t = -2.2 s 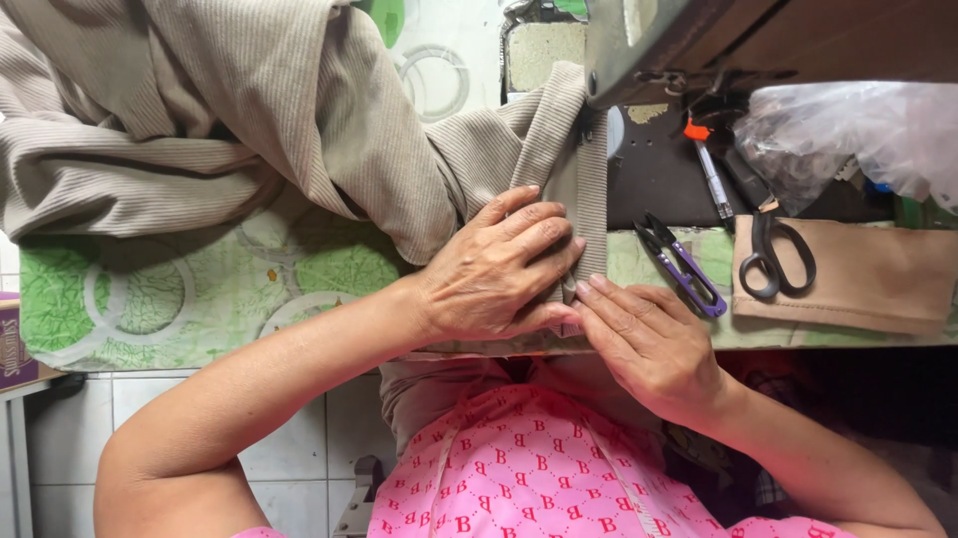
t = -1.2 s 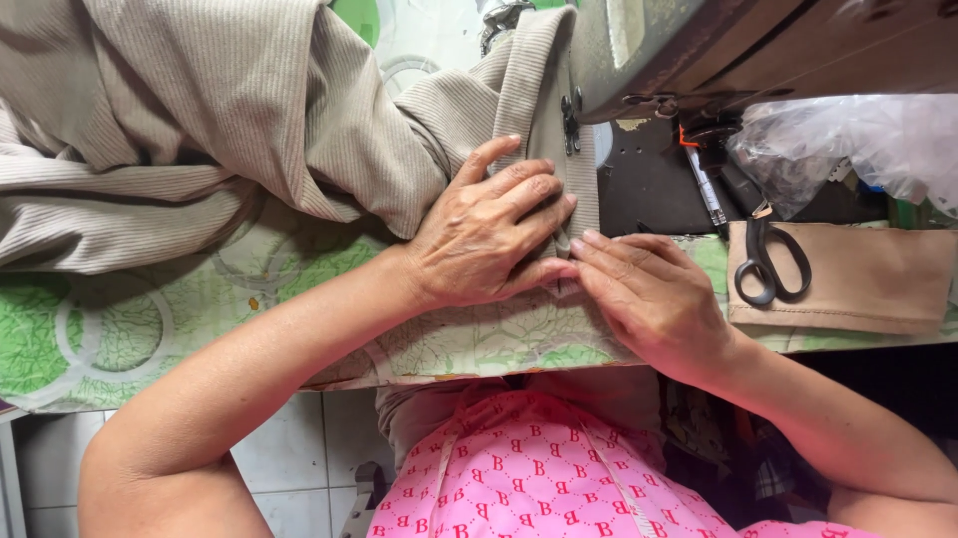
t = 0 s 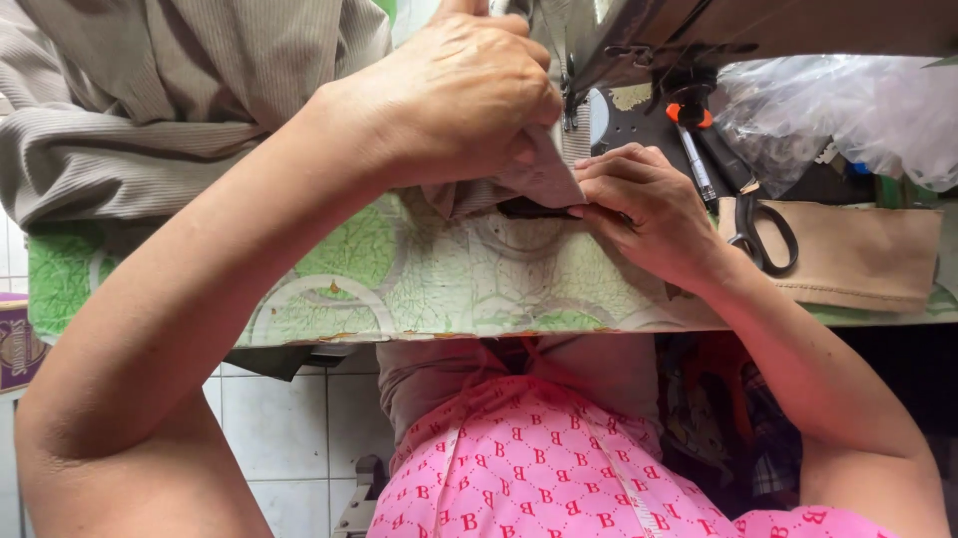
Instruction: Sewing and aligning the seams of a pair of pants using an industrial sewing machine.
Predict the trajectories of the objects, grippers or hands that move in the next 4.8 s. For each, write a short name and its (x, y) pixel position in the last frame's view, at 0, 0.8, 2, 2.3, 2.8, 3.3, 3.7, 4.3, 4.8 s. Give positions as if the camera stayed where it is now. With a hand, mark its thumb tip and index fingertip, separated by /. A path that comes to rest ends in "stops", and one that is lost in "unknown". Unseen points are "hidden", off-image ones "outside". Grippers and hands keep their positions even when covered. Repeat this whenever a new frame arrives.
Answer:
beige corduroy pants: (254, 90) (316, 113) (310, 84) (312, 76) (302, 73) (296, 81) (304, 106) (307, 93) (318, 87)
left hand: (516, 164)/(496, 139) (586, 290)/(556, 228) (577, 225)/(572, 163) (578, 198)/(556, 148) (572, 154)/(543, 119) (563, 207)/(546, 186) (574, 252)/(558, 232) (564, 241)/(564, 184) (567, 202)/(567, 145)
right hand: (570, 208)/(572, 198) (581, 300)/(568, 285) (585, 256)/(572, 242) (592, 229)/(569, 218) (597, 194)/(568, 184) (582, 197)/(569, 186) (589, 216)/(570, 206) (589, 200)/(574, 194) (599, 161)/(576, 156)

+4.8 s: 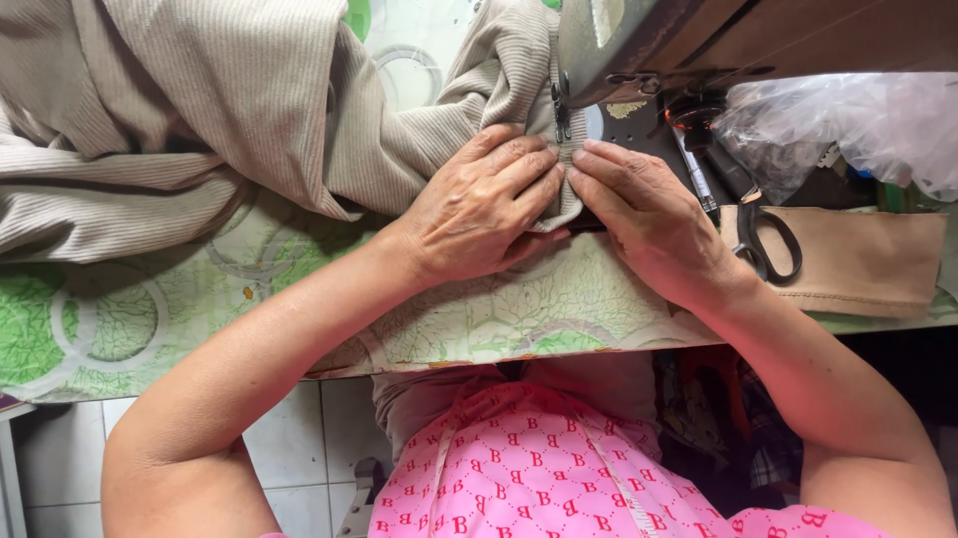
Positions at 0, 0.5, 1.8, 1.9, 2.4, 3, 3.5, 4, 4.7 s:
beige corduroy pants: (292, 120) (293, 116) (253, 117) (251, 119) (237, 131) (223, 233) (206, 281) (233, 291) (247, 287)
purple and black thread snips: (668, 246) (668, 246) (668, 246) (668, 246) (668, 246) (668, 246) (670, 227) (484, 334) (483, 333)
left hand: (566, 229)/(564, 170) (566, 202)/(556, 154) (543, 144)/(535, 158) (542, 144)/(531, 160) (503, 155)/(504, 156) (435, 397)/(438, 361) (388, 342)/(368, 345) (389, 340)/(370, 334) (386, 335)/(366, 334)
right hand: (599, 188)/(574, 181) (606, 170)/(567, 148) unknown

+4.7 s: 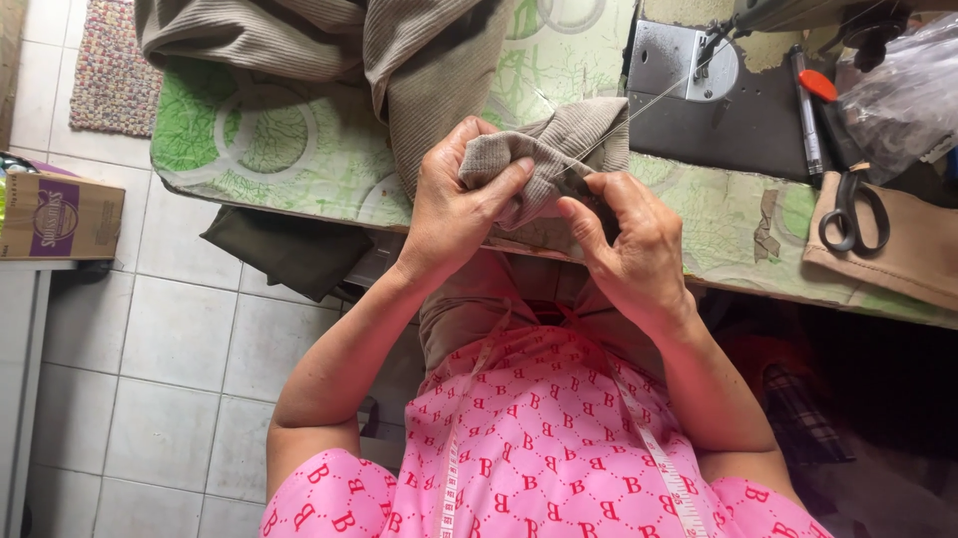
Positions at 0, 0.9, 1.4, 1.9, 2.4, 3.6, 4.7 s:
beige corduroy pants: (434, 87) (437, 84) (436, 85) (457, 111) (462, 122) (464, 144) (464, 152)
purple and black thread snips: (597, 211) (596, 214) (588, 209) (628, 240) (604, 254) (597, 228) (545, 248)
left hand: (531, 171)/(515, 164) (539, 165)/(525, 158) (533, 168)/(519, 158) (570, 278)/(562, 268) (555, 281)/(553, 282) (540, 271)/(539, 271) (495, 303)/(496, 293)
right hand: (565, 203)/(581, 189) (566, 208)/(580, 199) (559, 203)/(571, 194) (614, 241)/(607, 238) (598, 259)/(603, 259) (568, 239)/(590, 212) (534, 259)/(533, 220)

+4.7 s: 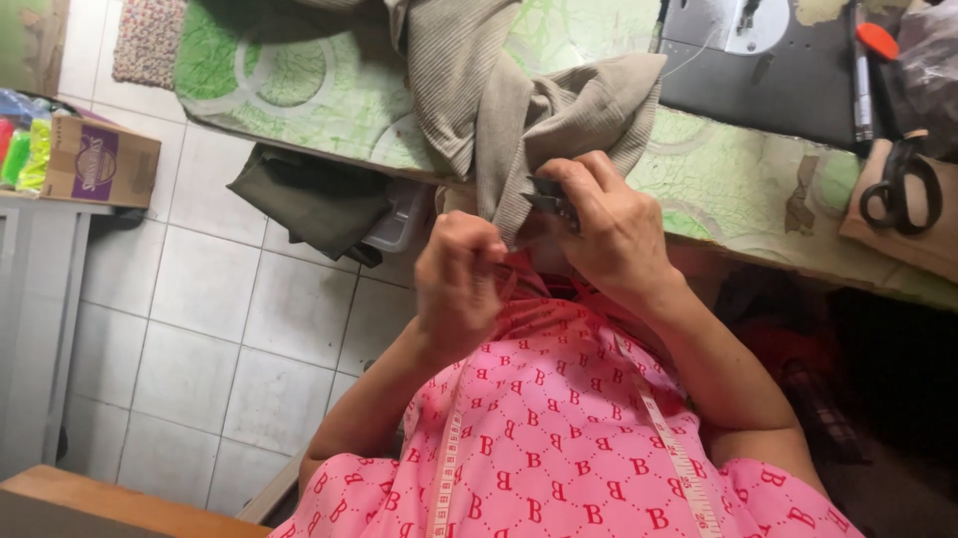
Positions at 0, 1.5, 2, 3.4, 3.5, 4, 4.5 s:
beige corduroy pants: (472, 82) (507, 50) (506, 98) (542, 152) stops
purple and black thread snips: (554, 202) (791, 119) (791, 119) (791, 105) (787, 99) (670, 289) (680, 268)
left hand: (493, 246)/(496, 238) (579, 254)/(598, 199) (599, 246)/(613, 235) (582, 252)/(586, 260) (572, 252)/(585, 257) (592, 271)/(577, 256) (589, 276)/(582, 279)
right hand: (541, 214)/(542, 169) (778, 200)/(836, 146) (676, 214)/(655, 210) (758, 124)/(772, 95) (778, 109)/(770, 97) (629, 274)/(647, 262) (622, 251)/(647, 250)

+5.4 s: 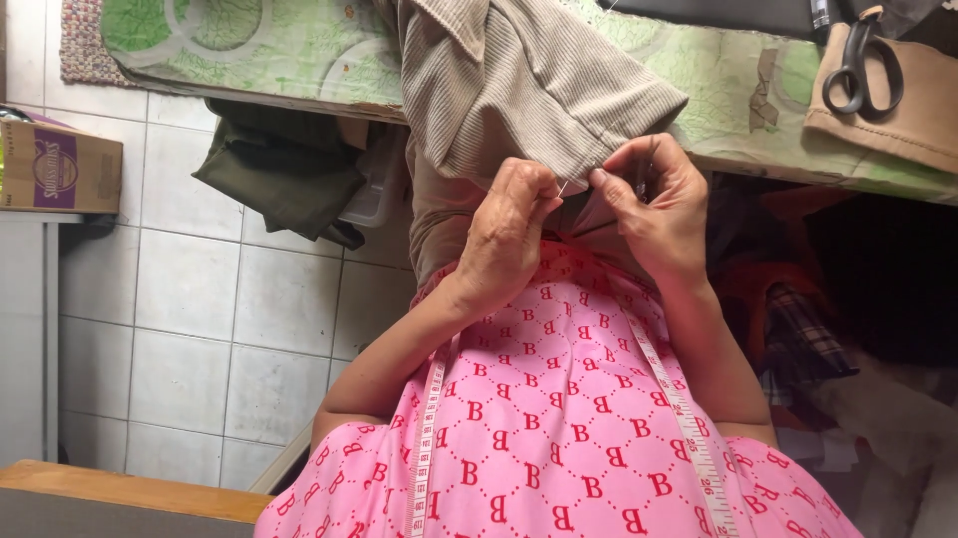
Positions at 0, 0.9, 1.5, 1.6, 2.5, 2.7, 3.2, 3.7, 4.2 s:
beige corduroy pants: (494, 75) (489, 72) (468, 41) (462, 25) outside (541, 6) (543, 23) (501, 13) outside
purple and black thread snips: (644, 182) (576, 204) outside stops
left hand: (561, 195)/(554, 197) (553, 211)/(547, 210) (488, 189)/(481, 186) (506, 174)/(504, 161) unknown
right hand: (593, 172)/(615, 160) (574, 203)/(581, 201) (632, 148)/(642, 61) (542, 203)/(531, 119) (726, 233)/(752, 171) (673, 233)/(686, 217) (658, 232)/(659, 234) (668, 260)/(659, 226) (763, 232)/(802, 171)

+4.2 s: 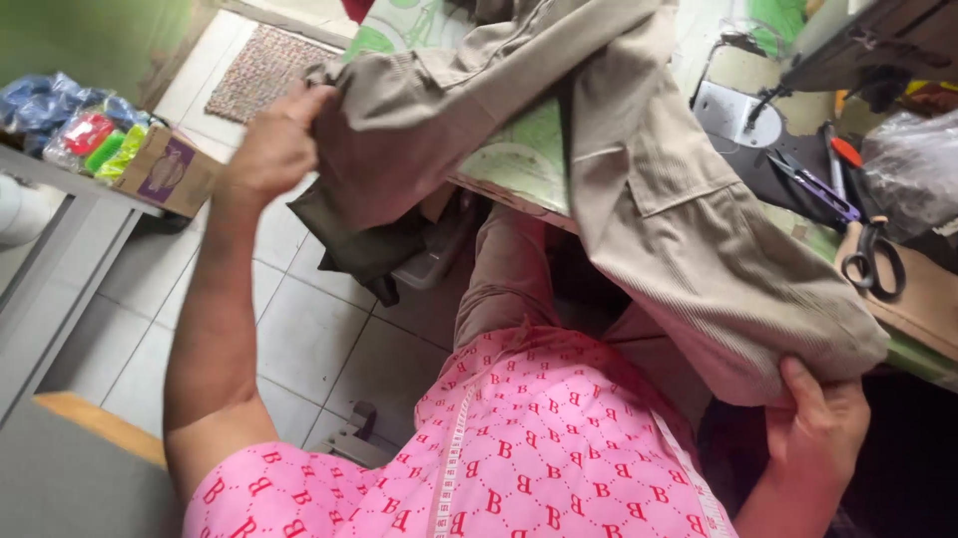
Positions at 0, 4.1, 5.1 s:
beige corduroy pants: (614, 127) (212, 222) (382, 251)
left hand: (303, 130)/(328, 79) (71, 28)/(72, 29) (319, 178)/(321, 179)
right hand: (788, 357)/(823, 317) (472, 56)/(409, 14) (462, 142)/(410, 137)

